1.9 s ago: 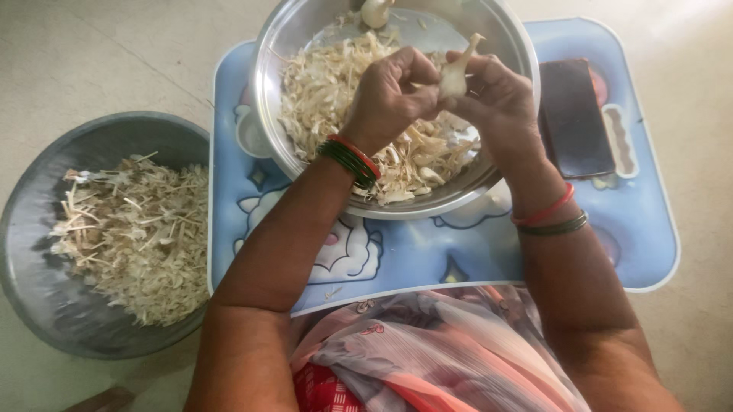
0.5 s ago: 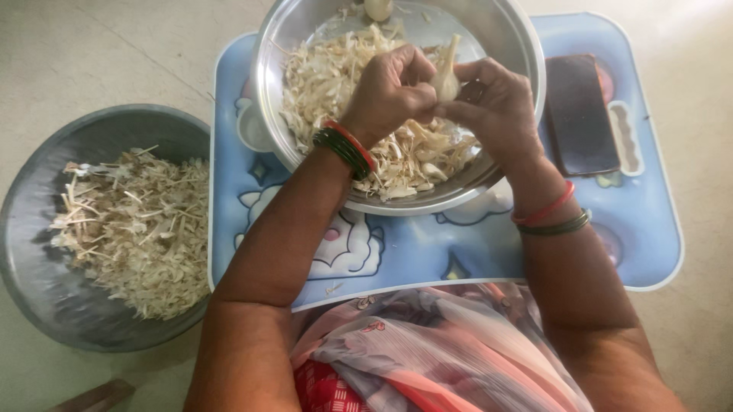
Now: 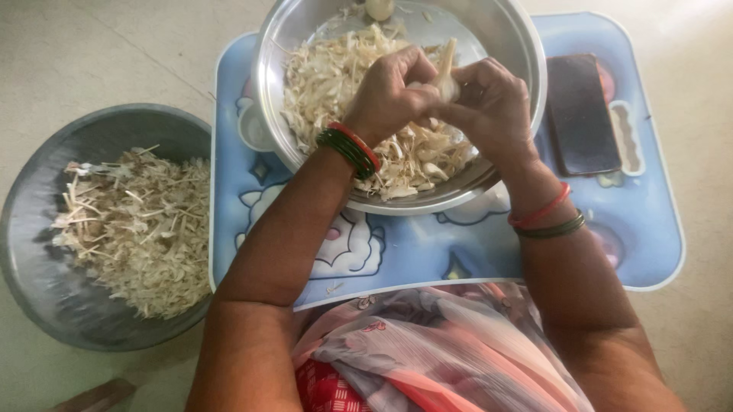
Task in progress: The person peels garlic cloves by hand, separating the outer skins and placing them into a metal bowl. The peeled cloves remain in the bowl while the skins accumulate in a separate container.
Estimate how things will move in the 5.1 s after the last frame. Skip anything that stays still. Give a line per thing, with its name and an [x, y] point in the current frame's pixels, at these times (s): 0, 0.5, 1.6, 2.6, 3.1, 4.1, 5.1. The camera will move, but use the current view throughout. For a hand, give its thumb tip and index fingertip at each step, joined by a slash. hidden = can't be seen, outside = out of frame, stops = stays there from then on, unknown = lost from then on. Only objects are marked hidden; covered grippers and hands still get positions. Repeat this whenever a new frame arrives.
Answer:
garlic bulb with long stem: [446, 86] [437, 92] [452, 79] [470, 67] [472, 99] [487, 91] [474, 98]
left hand: [436, 92]/[432, 86] [437, 93]/[426, 86] [427, 75]/[434, 71] [428, 65]/[431, 59] [438, 67]/[444, 72] [442, 75]/[439, 82] [438, 81]/[435, 90]
right hand: [433, 104]/[449, 81] [429, 116]/[439, 89] [443, 100]/[445, 70] [471, 82]/[472, 62] [438, 100]/[448, 83] [452, 86]/[457, 78] [452, 94]/[456, 81]

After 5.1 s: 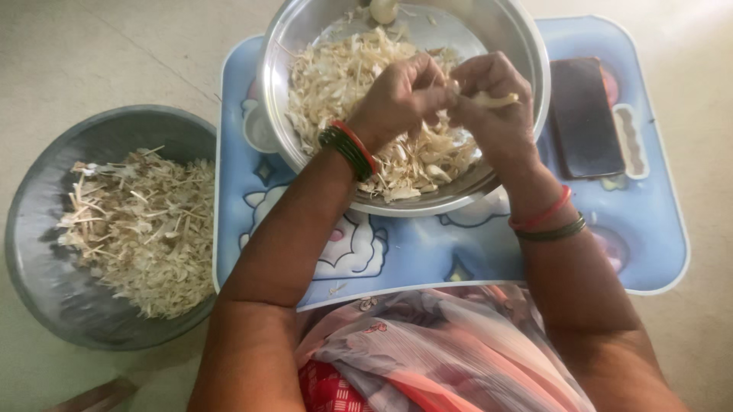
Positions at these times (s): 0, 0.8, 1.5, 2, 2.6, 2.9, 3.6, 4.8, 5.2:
garlic bulb with long stem: [475, 101] [459, 79] [439, 93] [453, 85] [440, 100] [451, 92] [415, 94] [405, 83] [395, 87]
shiny steel bowl of garlic: [404, 88] [404, 88] [404, 88] [404, 88] [404, 88] [407, 94] [405, 92] [395, 100] [395, 100]
left hand: [439, 84]/[436, 92] [448, 80]/[448, 67] [434, 88]/[432, 84] [445, 84]/[434, 80] [423, 101]/[419, 99] [327, 62]/[328, 44] [286, 79]/[261, 49] [390, 77]/[391, 82] [400, 91]/[390, 84]
right hand: [453, 96]/[457, 83] [455, 88]/[457, 65] [431, 114]/[441, 90] [446, 104]/[443, 78] [440, 120]/[436, 95] [451, 106]/[452, 84] [423, 102]/[412, 90] [408, 94]/[409, 77] [402, 100]/[409, 86]

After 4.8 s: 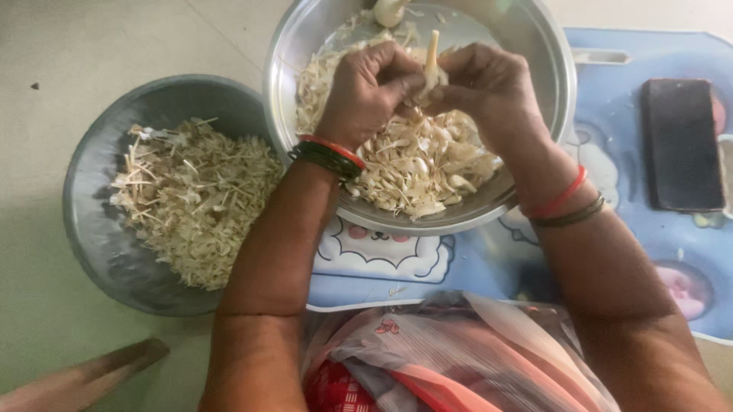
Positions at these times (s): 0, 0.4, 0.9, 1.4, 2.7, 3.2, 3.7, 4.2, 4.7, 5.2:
garlic bulb with long stem: [433, 79] [422, 83] [413, 74] [426, 82] [428, 80] [419, 76] [430, 79] [450, 50] [429, 71] [431, 81]
left hand: [418, 72]/[418, 77] [426, 87]/[417, 80] [409, 75]/[411, 61] [425, 86]/[420, 80] [422, 86]/[422, 74] [408, 79]/[412, 64] [420, 71]/[417, 69] [406, 61]/[396, 66] [420, 80]/[418, 48] [420, 83]/[422, 77]
right hand: [436, 91]/[438, 73] [429, 97]/[437, 81] [438, 84]/[431, 69] [426, 95]/[440, 81] [425, 99]/[433, 79] [450, 70]/[445, 55] [428, 94]/[438, 75] [458, 68]/[464, 51] [429, 94]/[446, 66] [423, 97]/[438, 75]

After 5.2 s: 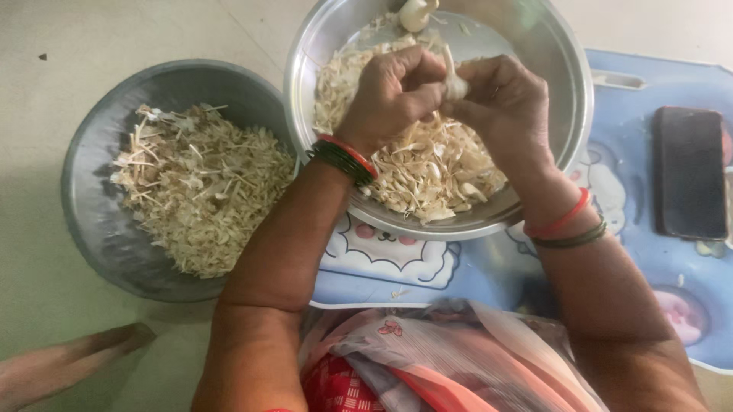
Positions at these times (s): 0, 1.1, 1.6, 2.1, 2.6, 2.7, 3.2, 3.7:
left hand: [442, 86]/[445, 80] [444, 95]/[437, 79] [444, 74]/[444, 67] [445, 79]/[444, 77] [422, 67]/[430, 76] [449, 76]/[438, 84] [460, 81]/[446, 82] [453, 82]/[437, 83]
right hand: [444, 101]/[461, 79] [436, 113]/[453, 102] [454, 92]/[464, 74] [454, 99]/[453, 88] [458, 90]/[454, 84] [457, 90]/[455, 85] [465, 90]/[463, 82] [445, 106]/[459, 80]

